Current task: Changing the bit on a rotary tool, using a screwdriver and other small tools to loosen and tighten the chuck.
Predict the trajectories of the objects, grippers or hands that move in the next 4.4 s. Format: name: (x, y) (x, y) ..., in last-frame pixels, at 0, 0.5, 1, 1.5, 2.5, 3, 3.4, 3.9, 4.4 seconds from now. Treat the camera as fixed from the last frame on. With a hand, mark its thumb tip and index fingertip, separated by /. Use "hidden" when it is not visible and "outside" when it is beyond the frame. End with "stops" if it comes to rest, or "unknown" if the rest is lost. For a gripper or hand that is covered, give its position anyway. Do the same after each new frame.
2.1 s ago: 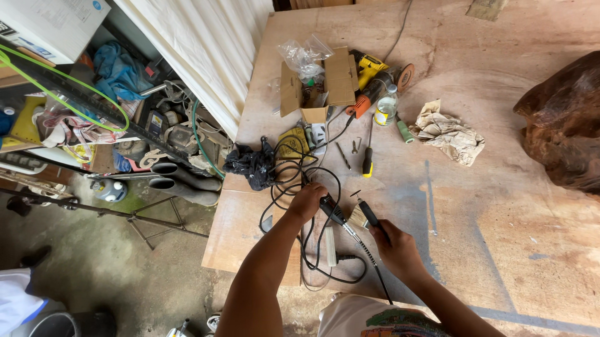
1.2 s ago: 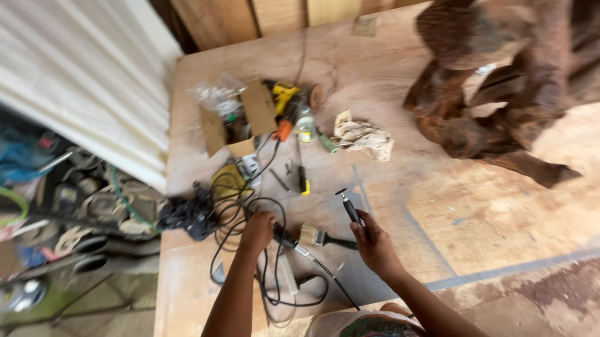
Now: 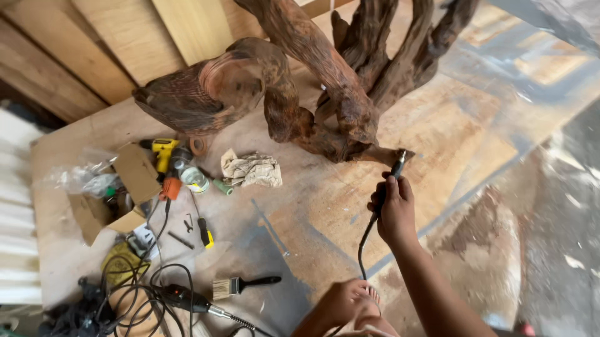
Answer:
black rotary tool handpiece with flexible shaft: (395, 172) (342, 179) (337, 172) (352, 174) (335, 193) (342, 189) (339, 188) (337, 189) (332, 192)
large branching driftwood sculpture: (337, 84) (334, 91) (335, 95) (367, 104) (354, 118) stops
left hand: (366, 300)/(367, 297) (259, 121)/(248, 121) (267, 100)/(248, 94) (311, 171)/(315, 143) (336, 195)/(320, 200) (352, 198)/(337, 206) (348, 193)/(337, 198) (344, 196)/(336, 199) (340, 201)/(334, 201)
right hand: (392, 181)/(383, 180) (343, 186)/(336, 188) (337, 180)/(327, 182) (351, 183)/(346, 189) (336, 201)/(328, 201) (337, 199)/(333, 190) (335, 197)/(332, 187) (333, 197)/(332, 186) (328, 202)/(327, 188)

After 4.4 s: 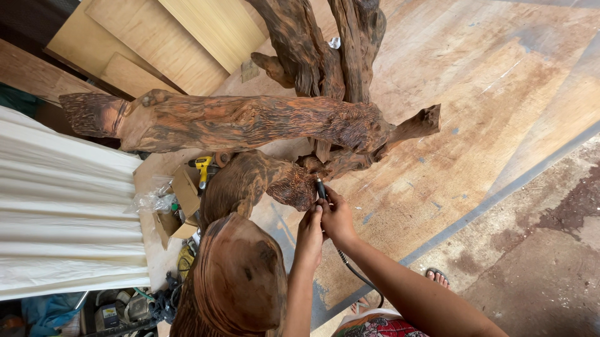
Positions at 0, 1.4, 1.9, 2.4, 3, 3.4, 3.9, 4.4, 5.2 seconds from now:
left hand: (320, 204)/(323, 201) (321, 208)/(318, 197) (317, 207)/(315, 200) (317, 209)/(316, 200) (315, 207)/(315, 201) (316, 205)/(316, 200) (316, 207)/(315, 202) (310, 205)/(305, 201) (315, 207)/(310, 203)

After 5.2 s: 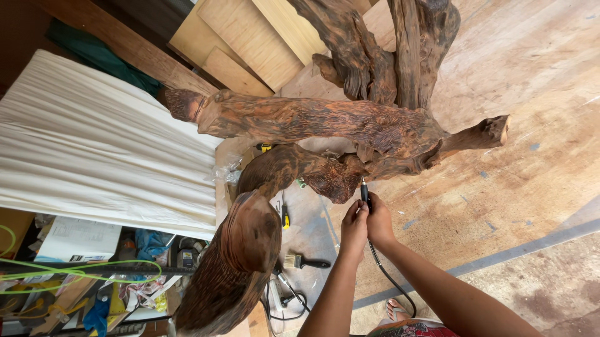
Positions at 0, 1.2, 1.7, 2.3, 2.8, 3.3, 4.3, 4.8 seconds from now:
black rotary tool handpiece with flexible shaft: (365, 194) (360, 191) (360, 192) (355, 191) stops
left hand: (355, 202)/(354, 197) (361, 204)/(359, 199) (361, 205)/(360, 200) (360, 205)/(360, 200) (362, 206)/(361, 201) stops

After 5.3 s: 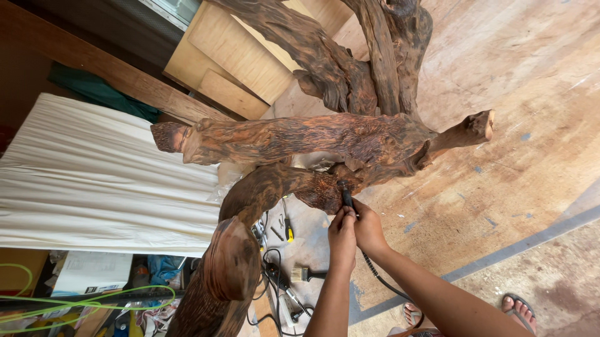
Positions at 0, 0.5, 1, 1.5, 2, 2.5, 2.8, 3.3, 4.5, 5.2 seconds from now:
left hand: (353, 212)/(353, 205) (354, 212)/(355, 205) (356, 211)/(357, 204) (356, 213)/(358, 208) (355, 212)/(355, 207) (353, 210)/(351, 205) (351, 209)/(348, 204) (345, 211)/(340, 205) (342, 217)/(345, 211) (345, 218)/(348, 212)
right hand: (346, 209)/(346, 200) (348, 210)/(348, 199) (350, 207)/(350, 197) (347, 207)/(348, 198) (347, 207)/(346, 198) (343, 206)/(342, 200) (343, 206)/(340, 202) (340, 207)/(335, 204) (338, 212)/(335, 219) (341, 211)/(336, 210)

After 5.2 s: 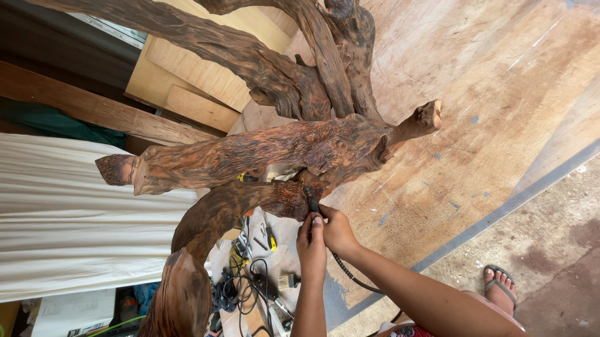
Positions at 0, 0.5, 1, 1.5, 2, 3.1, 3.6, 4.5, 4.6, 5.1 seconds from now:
black rotary tool handpiece with flexible shaft: (313, 204) (318, 206) (317, 205) (317, 206) (318, 207) (313, 209) (317, 203) (321, 197) stops
left hand: (317, 220)/(320, 214) (324, 222)/(328, 215) (323, 224)/(325, 215) (322, 224)/(319, 213) (321, 225)/(317, 213) (315, 230)/(315, 217) (316, 222)/(315, 212) (332, 220)/(321, 207) stops
right hand: (313, 213)/(309, 213) (320, 214)/(317, 206) (319, 215)/(317, 208) (318, 217)/(315, 207) (319, 216)/(315, 208) (315, 219)/(312, 213) (318, 212)/(314, 208) (322, 206)/(318, 196) (322, 205)/(318, 195) (329, 201)/(325, 191)

